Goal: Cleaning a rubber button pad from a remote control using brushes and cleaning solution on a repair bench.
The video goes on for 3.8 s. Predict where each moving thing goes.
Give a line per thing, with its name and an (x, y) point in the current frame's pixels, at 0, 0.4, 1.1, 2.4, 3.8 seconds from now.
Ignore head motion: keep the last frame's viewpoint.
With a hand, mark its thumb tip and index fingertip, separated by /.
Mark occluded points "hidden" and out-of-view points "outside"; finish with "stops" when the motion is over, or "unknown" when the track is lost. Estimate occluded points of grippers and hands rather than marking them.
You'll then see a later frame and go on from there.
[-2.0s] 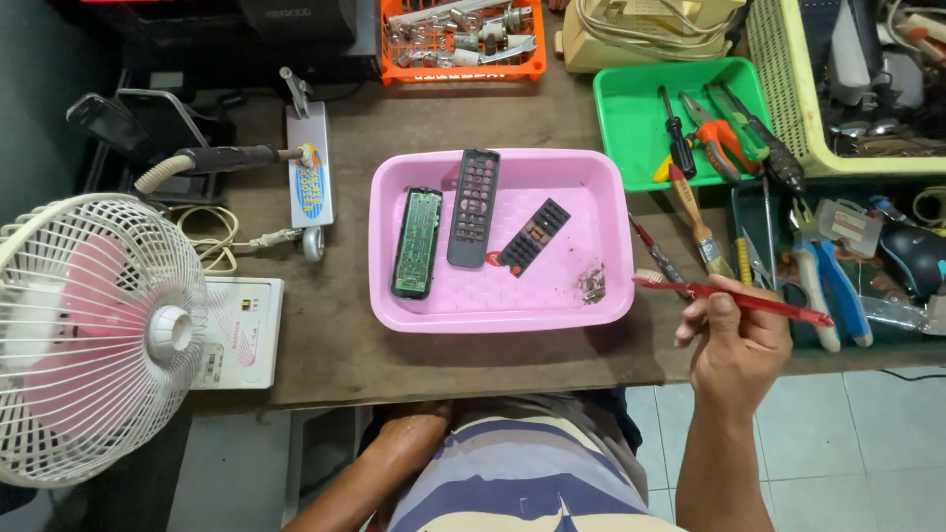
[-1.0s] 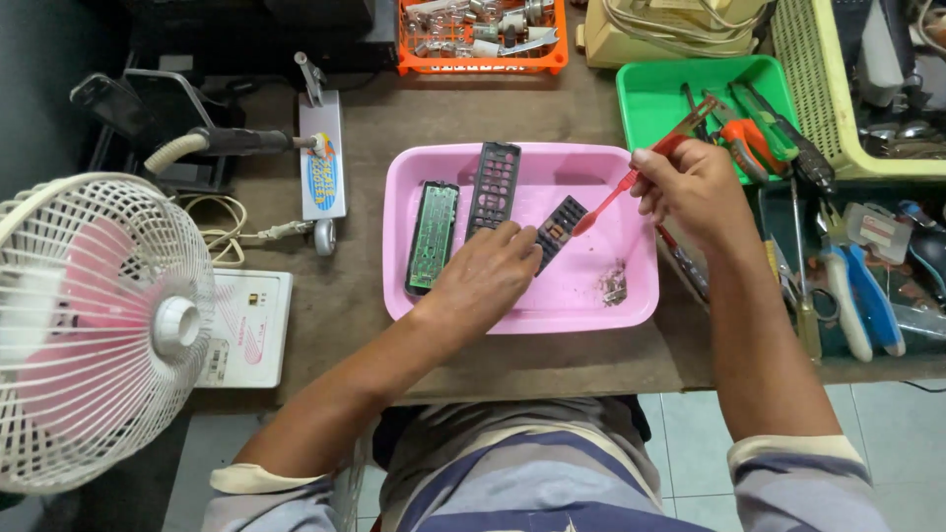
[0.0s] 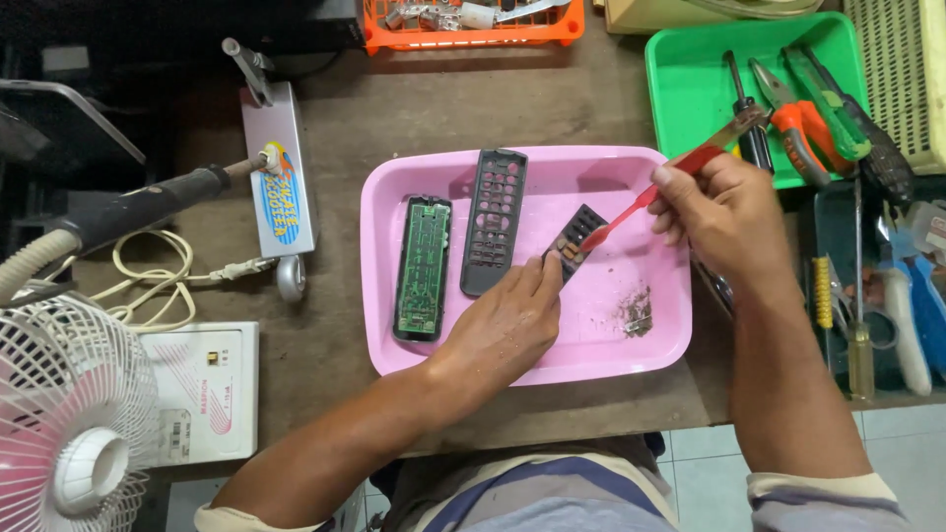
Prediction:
red toothbrush: (673, 174) (751, 185) (643, 310) (670, 300) (708, 287)
right hand: (659, 169)/(659, 193) (715, 172)/(737, 176) (625, 305)/(631, 300) (647, 298)/(662, 310) (673, 307)/(680, 289)

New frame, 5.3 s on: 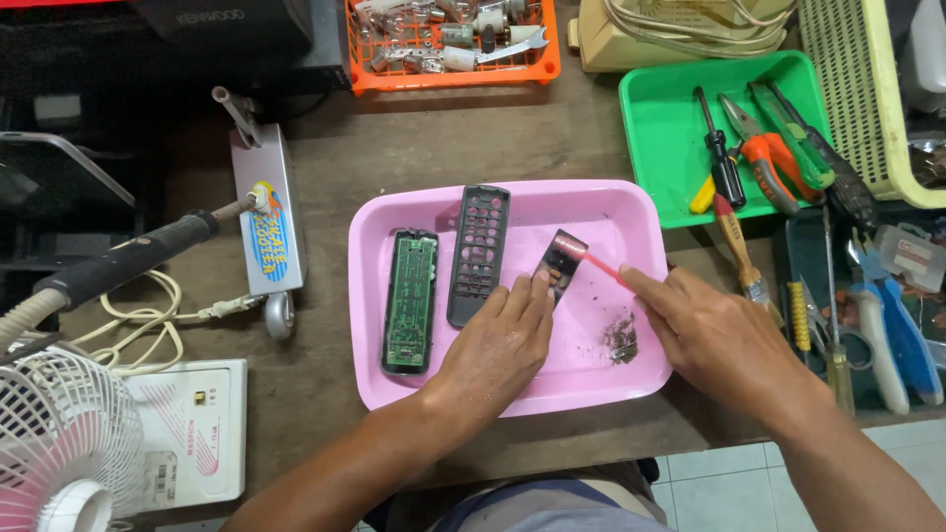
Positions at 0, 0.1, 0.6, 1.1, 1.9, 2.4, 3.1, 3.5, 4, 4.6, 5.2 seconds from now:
red toothbrush: (653, 293) (653, 291) (652, 298) (654, 299) (652, 300) (648, 305) (646, 322) (648, 322) (650, 331) (644, 325) (644, 334)
left hand: (528, 321)/(549, 282) (526, 318)/(551, 282) (529, 323)/(549, 286) (523, 325)/(550, 287) (528, 323)/(549, 287) (526, 319)/(547, 288) (515, 328)/(525, 326) (516, 331)/(524, 328) (514, 328)/(527, 319) stops
right hand: (644, 319)/(620, 270) (642, 313)/(625, 264) (642, 309)/(627, 273) (648, 315)/(633, 279) (641, 309)/(627, 276) (642, 315)/(627, 280) (637, 337)/(622, 298) (638, 339)/(624, 300) (645, 349)/(625, 309) (640, 346)/(616, 303) (638, 352)/(615, 313)

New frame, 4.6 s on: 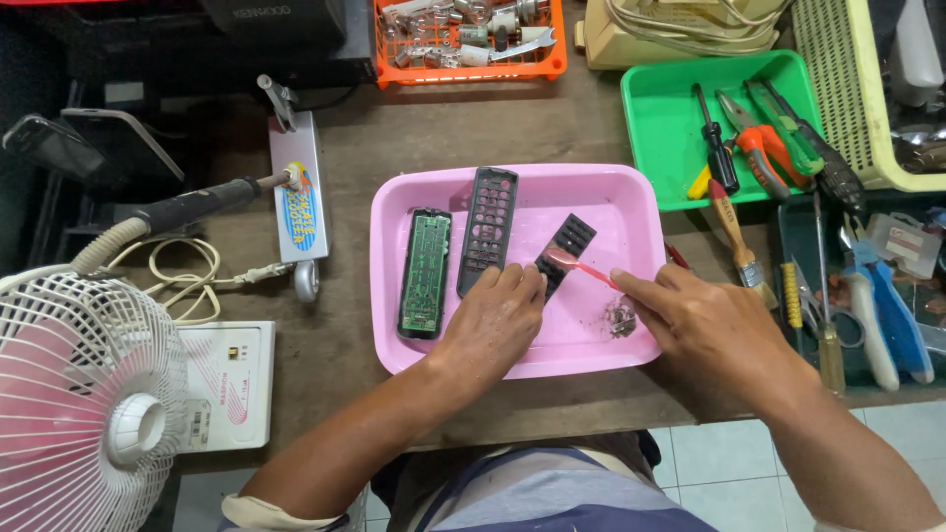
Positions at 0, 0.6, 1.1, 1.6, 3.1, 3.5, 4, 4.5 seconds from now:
red toothbrush: (639, 296) (639, 305) (654, 303) (670, 276) (708, 295) (665, 246) (689, 250) (658, 295)
black rubber button pad: (559, 256) (560, 254) (559, 255) (560, 254) (593, 240) (577, 225) (561, 227) (545, 235)
left hand: (518, 298)/(531, 296) (519, 299)/(532, 291) (520, 299)/(533, 288) (519, 298)/(533, 289) (595, 268)/(576, 254) (601, 217)/(605, 223) (553, 231)/(574, 224) (570, 246)/(565, 231)
right hand: (634, 314)/(613, 277) (633, 322)/(613, 287) (653, 319)/(630, 285) (670, 294)/(657, 259) (704, 271)/(668, 261) (609, 237)/(606, 212) (653, 234)/(631, 241) (608, 272)/(581, 229)

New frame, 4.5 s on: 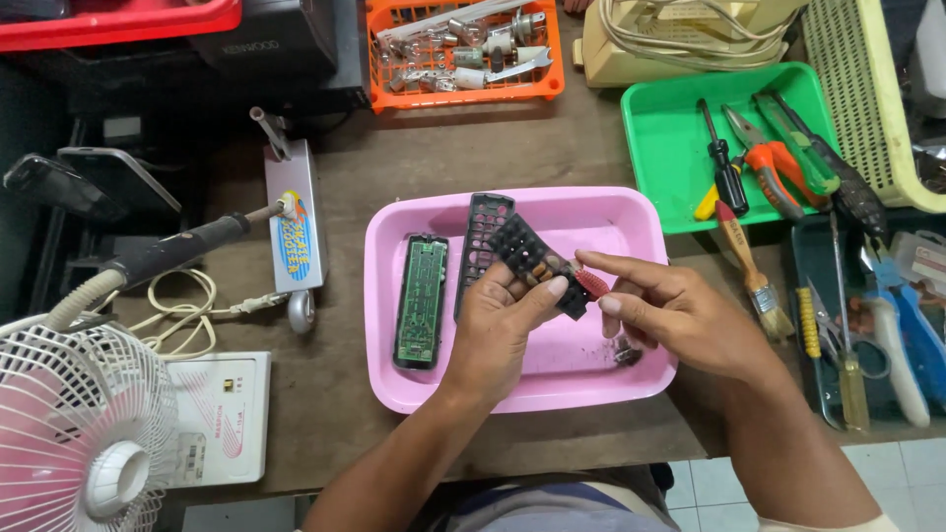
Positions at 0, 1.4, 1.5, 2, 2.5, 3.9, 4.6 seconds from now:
red toothbrush: (662, 328) (689, 322) (667, 321) (687, 342) (667, 358) (666, 361) (663, 379)
black rubber button pad: (541, 267) (559, 280) (561, 282) (542, 270) (554, 283) stops
left hand: (567, 279)/(563, 263) (570, 290)/(572, 273) (573, 293)/(577, 272) (553, 279)/(558, 269) (567, 293)/(570, 279) stops
right hand: (609, 304)/(581, 258) (639, 310)/(615, 264) (620, 307)/(599, 260) (644, 332)/(621, 282) (627, 342)/(603, 291) (623, 345)/(604, 300) (624, 363)/(604, 320)

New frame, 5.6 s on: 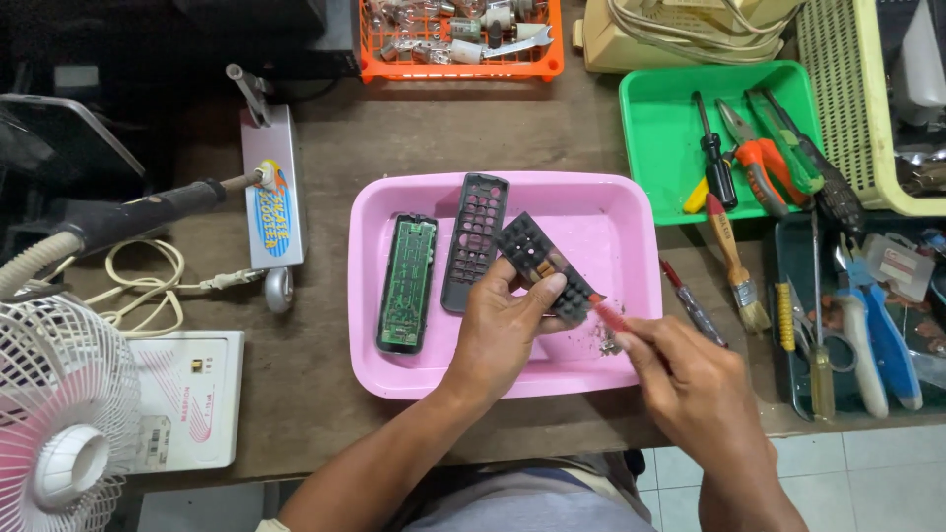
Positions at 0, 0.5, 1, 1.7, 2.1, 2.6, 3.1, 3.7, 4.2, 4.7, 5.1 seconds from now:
red toothbrush: (665, 365) (667, 363) (674, 357) (685, 320) (717, 282) (685, 304) (666, 324) (635, 328) (654, 351) (642, 364) (635, 356)
black rubber button pad: (545, 269) (552, 276) (552, 275) (585, 267) (623, 286) (578, 323) (571, 301) (567, 298) (559, 297) (560, 309) (560, 310)
left hand: (561, 275)/(561, 263) (566, 284)/(566, 273) (567, 286)/(567, 276) (575, 276)/(574, 256) (563, 281)/(560, 285) (589, 314)/(602, 311) (567, 284)/(574, 272) (562, 271)/(577, 261) (547, 266)/(567, 261) (550, 273)/(573, 270) (551, 270)/(572, 266)
right hand: (625, 340)/(613, 316) (625, 340)/(623, 329) (630, 337)/(627, 326) (638, 307)/(641, 287) (675, 301)/(661, 274) (620, 310)/(599, 281) (640, 296)/(622, 256) (608, 299)/(605, 262) (619, 337)/(618, 299) (609, 350)/(605, 307) (602, 332)/(594, 289)

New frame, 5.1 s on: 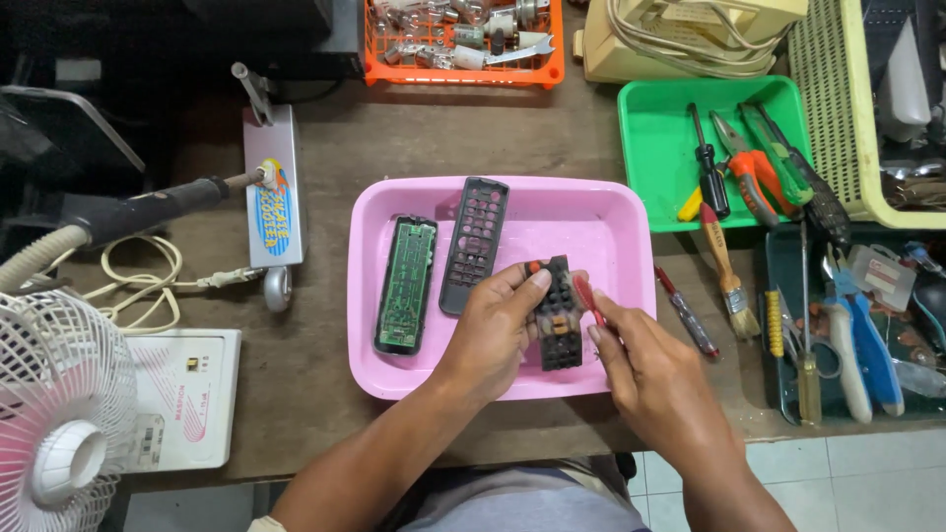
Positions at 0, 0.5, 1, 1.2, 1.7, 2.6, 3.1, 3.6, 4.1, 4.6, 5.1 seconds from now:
red toothbrush: (630, 359) (642, 314) (636, 337) (655, 312) (660, 324) (677, 320) (682, 323) (694, 275) (700, 261) (684, 272) (660, 285)
black rubber button pad: (557, 313) (557, 318) (559, 317) (561, 318) (595, 312) (576, 318) (578, 329) (580, 327) (573, 319) (548, 305) (538, 296)
left hand: (549, 274)/(570, 271) (558, 286)/(579, 279) (565, 286)/(586, 281) (566, 282)/(588, 273) (557, 283)/(586, 297) (587, 321)/(598, 299) (582, 328)/(607, 304) (583, 327)/(608, 296) (575, 321)/(599, 281) (561, 284)/(573, 263) (551, 275)/(563, 252)
right hand: (598, 336)/(591, 293) (612, 296)/(604, 256) (603, 321)/(599, 282) (620, 294)/(634, 261) (630, 283)/(621, 288) (644, 282)/(632, 321) (625, 326)/(596, 288) (631, 300)/(605, 276) (647, 290)/(599, 276) (627, 286)/(597, 256) (607, 289)/(576, 254)

